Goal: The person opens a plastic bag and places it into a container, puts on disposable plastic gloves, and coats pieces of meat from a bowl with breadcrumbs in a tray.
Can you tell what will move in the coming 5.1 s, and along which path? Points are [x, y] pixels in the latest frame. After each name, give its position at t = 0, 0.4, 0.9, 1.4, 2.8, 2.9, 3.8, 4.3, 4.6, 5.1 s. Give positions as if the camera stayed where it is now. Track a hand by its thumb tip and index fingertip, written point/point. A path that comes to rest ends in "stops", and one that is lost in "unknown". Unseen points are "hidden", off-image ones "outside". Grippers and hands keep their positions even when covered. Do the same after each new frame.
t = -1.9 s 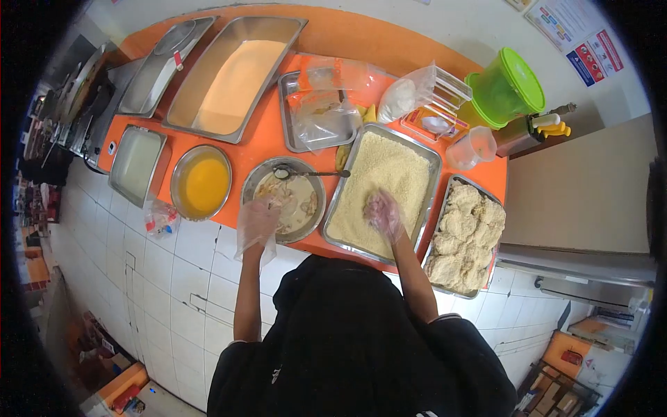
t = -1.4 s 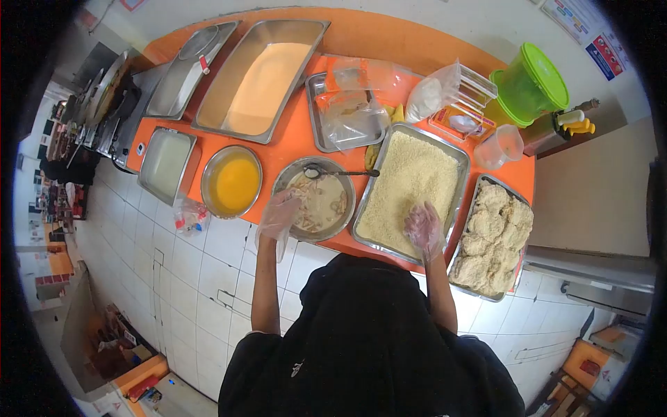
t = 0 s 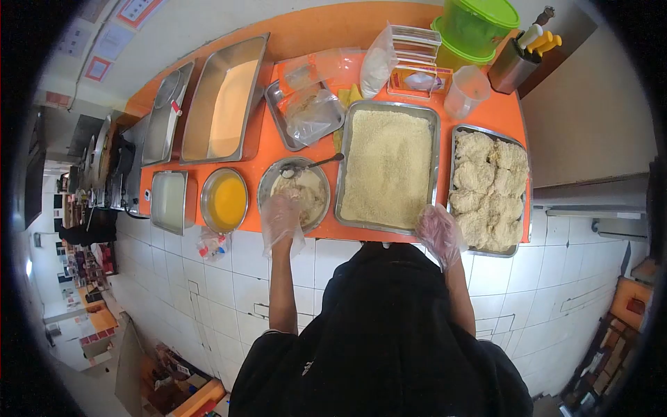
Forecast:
coated piece of meat: [289, 195] [287, 191] [387, 146] [388, 147] [388, 147] [388, 147] hidden hidden hidden hidden
left hand: [294, 203]/[286, 202] [303, 195]/[297, 191] [364, 146]/[357, 145] [297, 156]/[301, 157] [301, 193]/[304, 187] [302, 192]/[305, 187] [297, 204]/[298, 199] [299, 195]/[300, 192] [300, 196]/[299, 191] [307, 196]/[312, 196]
right hand: [439, 207]/[433, 212] [443, 200]/[433, 205] [437, 201]/[431, 204] [376, 217]/[370, 198] [383, 209]/[388, 185] [387, 205]/[385, 185] [363, 144]/[372, 141] [355, 206]/[352, 196] [356, 218]/[350, 206] [357, 167]/[361, 160]

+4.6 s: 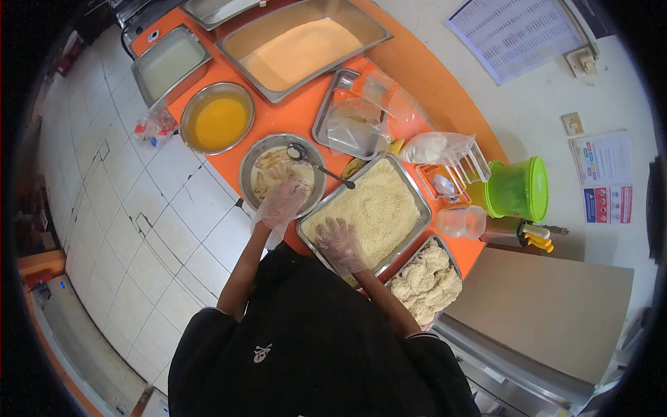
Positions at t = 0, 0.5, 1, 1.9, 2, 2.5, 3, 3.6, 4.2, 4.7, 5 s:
left hand: [304, 191]/[302, 184] [308, 196]/[308, 197] [299, 188]/[299, 185] [295, 182]/[295, 181] [291, 183]/[291, 180] [301, 191]/[300, 186] [290, 190]/[289, 187] [297, 182]/[295, 178] [294, 184]/[293, 179] [302, 191]/[303, 186] [301, 192]/[302, 188]
right hand: [319, 241]/[321, 226] [360, 208]/[365, 204] [367, 193]/[375, 187] [379, 183]/[377, 183] [387, 179]/[388, 180] [378, 208]/[385, 202] [384, 189]/[388, 179] [380, 188]/[383, 193] [376, 209]/[381, 198] [340, 237]/[344, 225] [367, 211]/[372, 201]

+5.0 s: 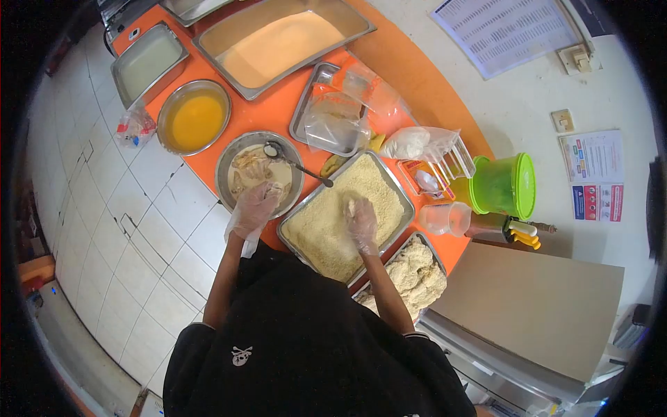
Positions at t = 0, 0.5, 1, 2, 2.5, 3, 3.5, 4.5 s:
left hand: [276, 193]/[278, 188] [279, 189]/[279, 184] [284, 177]/[282, 179] [284, 179]/[283, 176] [275, 174]/[275, 171] [275, 181]/[275, 175] [282, 180]/[279, 177] [283, 183]/[285, 181]
right hand: [347, 210]/[352, 199] [352, 187]/[360, 185] [362, 174]/[365, 181] [362, 181]/[367, 174] [356, 214]/[365, 200] [351, 182]/[359, 178] [359, 185]/[365, 182] [378, 192]/[384, 187]

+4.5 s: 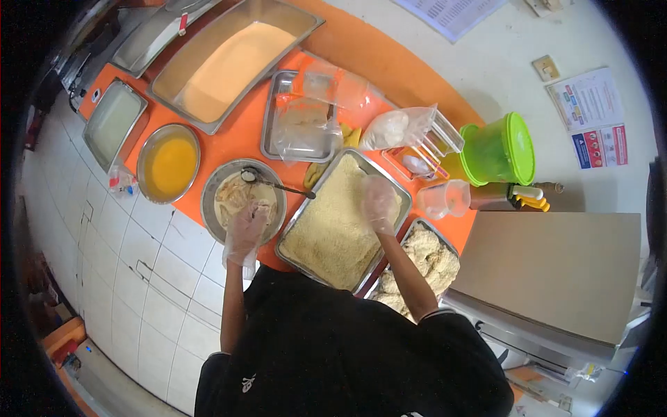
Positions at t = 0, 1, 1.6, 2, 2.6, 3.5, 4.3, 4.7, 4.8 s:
coated piece of meat: hidden hidden hidden hidden hidden hidden [359, 221] [363, 227] [375, 244]
left hand: [263, 210]/[265, 206] [269, 210]/[267, 205] [266, 211]/[265, 208] [258, 203]/[260, 199] [257, 210]/[259, 204] [257, 225]/[257, 209] [252, 247]/[255, 242] [266, 247]/[269, 247] [269, 243]/[271, 244]
right hand: [366, 190]/[371, 183] [345, 185]/[355, 180] [335, 196]/[346, 191] [347, 201]/[355, 192] [341, 195]/[348, 187] [337, 207]/[337, 202] [353, 230]/[364, 207] [362, 234]/[358, 223] [380, 247]/[374, 230]

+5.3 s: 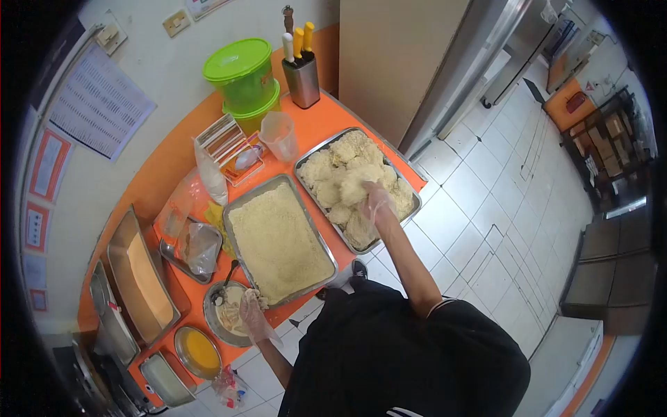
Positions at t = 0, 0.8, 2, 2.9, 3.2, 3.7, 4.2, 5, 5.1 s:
dark metal spoon: [226, 281] [226, 281] [226, 281] [226, 281] [226, 281] [226, 281] [226, 281] [223, 296] [229, 291]
coated piece of meat: [357, 185] [393, 199] [379, 185] hidden hidden hidden hidden hidden hidden
left hand: [250, 294]/[253, 291] [246, 301]/[246, 298] [247, 300]/[252, 297] [253, 313]/[242, 311] [222, 330]/[227, 328] [228, 315]/[228, 314] [218, 319]/[217, 318] [225, 327]/[227, 327] [227, 328]/[229, 327]
right hand: [363, 180]/[360, 175] [400, 172]/[393, 175] [355, 176]/[350, 162] [346, 148]/[352, 146] [316, 190]/[315, 181] [285, 284]/[283, 280] [264, 281]/[262, 277] [224, 301]/[228, 294] [231, 300]/[236, 294]

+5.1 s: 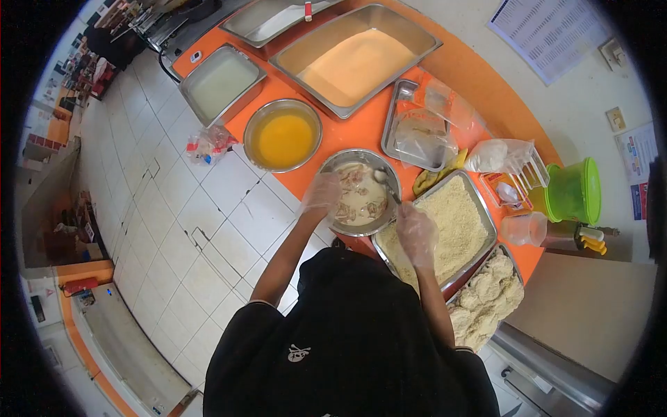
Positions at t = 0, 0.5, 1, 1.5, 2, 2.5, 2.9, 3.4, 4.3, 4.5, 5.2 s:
dark metal spoon: [391, 192] [375, 196] [377, 201] [386, 199] [375, 201] [378, 204] [358, 214] [389, 203] [381, 193] [386, 193] [386, 201]
battered piece of raw meat: [351, 179] [351, 179] [351, 179] [355, 180] [352, 179] [353, 183] [352, 183] [359, 186] [359, 188] [360, 182] [363, 190]
left hand: [336, 184]/[335, 184] [333, 185]/[327, 182] [326, 177]/[325, 172] [356, 171]/[356, 169] [354, 164]/[354, 159] [357, 169]/[355, 165] [357, 175]/[357, 172] [358, 182]/[358, 177] [353, 197]/[358, 186] [349, 195]/[354, 190] [355, 197]/[358, 190]
right hand: [399, 210]/[403, 213] [386, 221]/[387, 223] [385, 223]/[387, 227] [389, 216]/[388, 221] [381, 222]/[383, 225] [386, 225]/[388, 228] [369, 240]/[374, 239] [397, 225]/[398, 227] [389, 209]/[388, 215] [394, 210]/[393, 214] [399, 221]/[398, 223]

